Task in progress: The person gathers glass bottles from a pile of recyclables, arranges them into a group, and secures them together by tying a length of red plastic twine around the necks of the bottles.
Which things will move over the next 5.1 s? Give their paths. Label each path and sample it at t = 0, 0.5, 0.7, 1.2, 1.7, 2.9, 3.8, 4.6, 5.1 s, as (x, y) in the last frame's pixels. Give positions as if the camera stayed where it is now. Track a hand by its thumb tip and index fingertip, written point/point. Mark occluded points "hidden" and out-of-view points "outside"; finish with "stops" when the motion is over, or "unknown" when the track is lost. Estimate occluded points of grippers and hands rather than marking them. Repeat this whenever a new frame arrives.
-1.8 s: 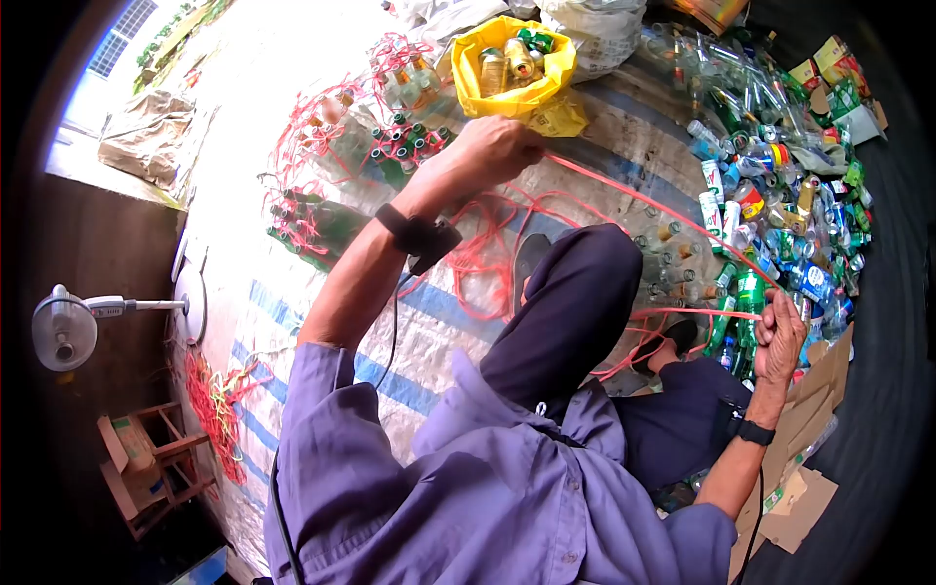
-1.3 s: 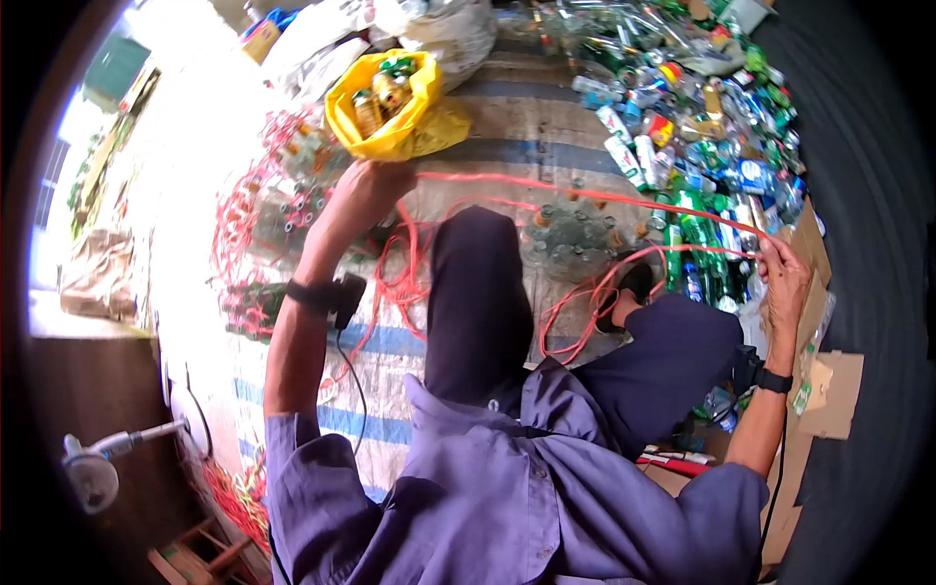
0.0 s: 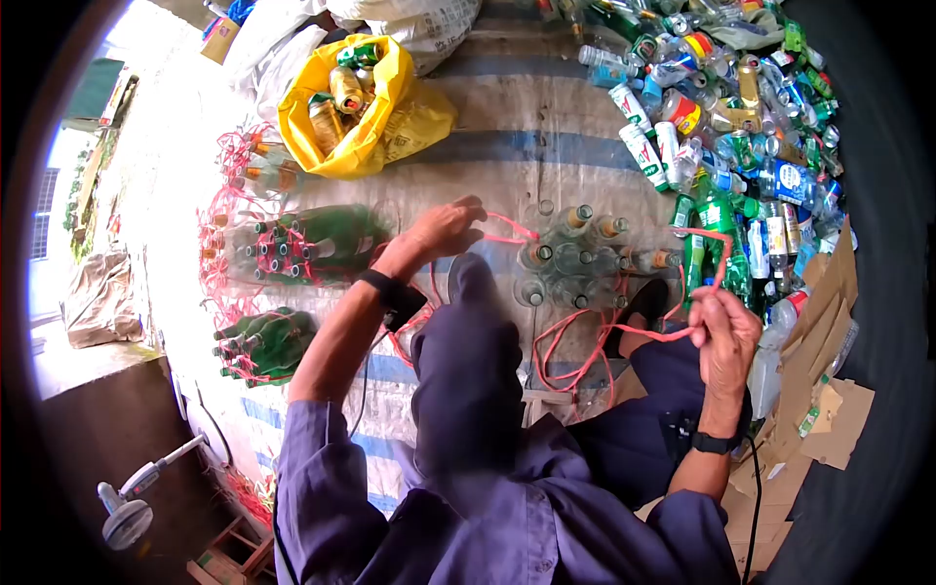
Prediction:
long red plastic twine: (629, 329) (633, 291) (631, 297) (615, 333) (598, 344) (572, 307) (581, 389) (646, 375) (646, 262)
tangled bunch of red twine: (431, 271) (412, 257) (408, 255) (384, 308) (389, 312) (410, 390) (432, 412) stops
left hand: (476, 232)/(481, 216) (497, 252)/(504, 240) (477, 252)/(478, 236) (372, 380)/(374, 387) (401, 394)/(398, 393) (430, 412)/(424, 416) (370, 312)/(375, 293) (562, 338)/(550, 347) (497, 183)/(509, 197)
right hand: (709, 293)/(694, 291) (703, 294)/(688, 293) (705, 299)/(690, 296) (697, 299)/(682, 295) (688, 299)/(674, 295) (671, 287)/(657, 288) (633, 359)/(622, 355) (671, 371)/(658, 372) (712, 318)/(706, 326)

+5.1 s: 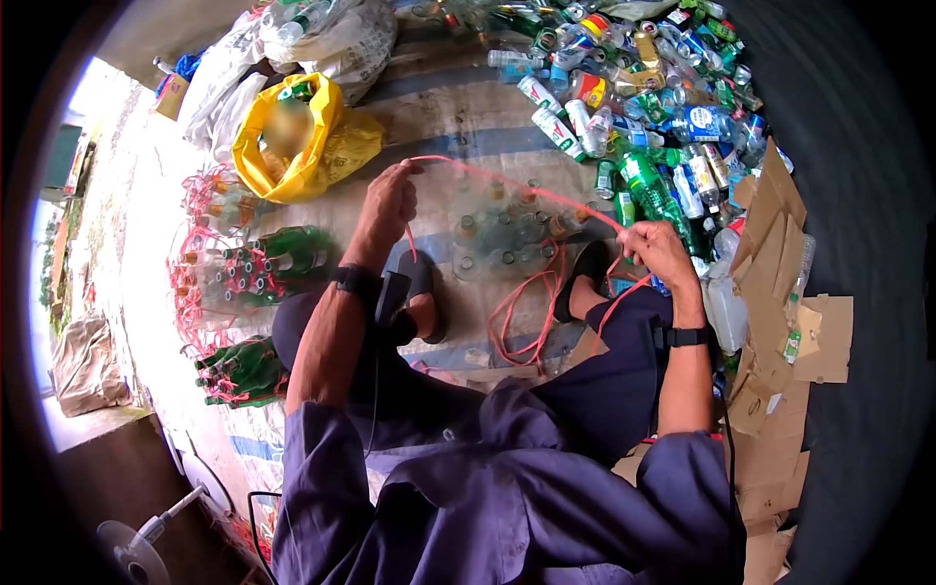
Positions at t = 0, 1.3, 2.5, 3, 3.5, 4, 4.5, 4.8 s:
long red plastic twine: (541, 193) (525, 184) (523, 204) (534, 226) (514, 310) (506, 322) (499, 306) (496, 307)
left hand: (405, 159)/(417, 169) (449, 199)/(453, 212) (443, 217)/(446, 224) (435, 259)/(434, 260) (451, 296)/(451, 287) (469, 298)/(470, 302) (470, 293)/(475, 296) (469, 294)/(472, 294)
right hand: (622, 231)/(622, 242) (548, 230)/(546, 232) (547, 237)/(545, 249) (543, 236)/(540, 247) (541, 254)/(539, 262) (539, 274)/(540, 282) (525, 282)/(519, 285) (514, 288)/(509, 290)

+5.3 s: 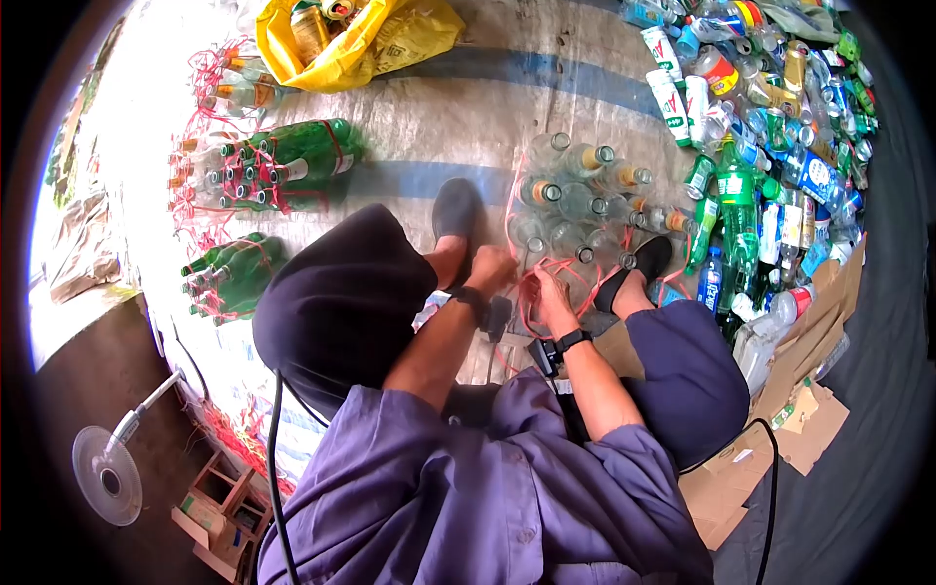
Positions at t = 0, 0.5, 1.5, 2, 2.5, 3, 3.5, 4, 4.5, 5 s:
left hand: (512, 266)/(511, 267) (516, 263)/(510, 271) (506, 252)/(505, 247) (505, 235)/(507, 234) (506, 239)/(506, 243) (508, 251)/(506, 255) (517, 255)/(516, 258) (518, 252)/(517, 263) (516, 252)/(514, 260) (500, 223)/(497, 229)
right hand: (530, 274)/(526, 270) (523, 266)/(513, 268) (504, 289)/(505, 290) (506, 292)/(505, 297) (510, 298)/(511, 301) (533, 256)/(530, 257) (543, 242)/(539, 244) (543, 263)/(535, 253) (525, 257)/(519, 254) (513, 257)/(509, 261)

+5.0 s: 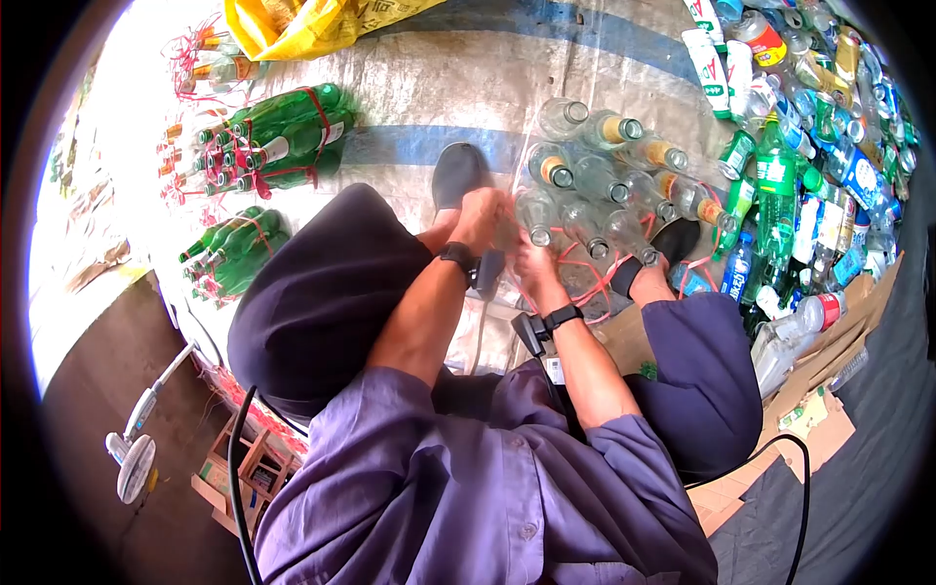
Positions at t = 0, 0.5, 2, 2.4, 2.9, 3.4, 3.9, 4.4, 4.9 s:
long red plastic twine: (541, 263) (546, 265) (546, 262) (550, 262) (546, 258) (538, 250) (528, 248) stops
left hand: (506, 197)/(503, 203) (497, 198)/(499, 195) (496, 192)/(499, 187) (500, 189)/(505, 193) (516, 211)/(512, 207) (515, 214)/(514, 214) (524, 222)/(524, 222) (516, 232)/(522, 229) (516, 234)/(522, 232)
right hand: (522, 232)/(518, 236) (558, 221)/(558, 228) (559, 219)/(554, 221) (554, 221)/(553, 227) (549, 227)/(550, 229) (541, 234)/(538, 244) (518, 236)/(517, 243) (517, 233)/(514, 230) (523, 238)/(520, 237)

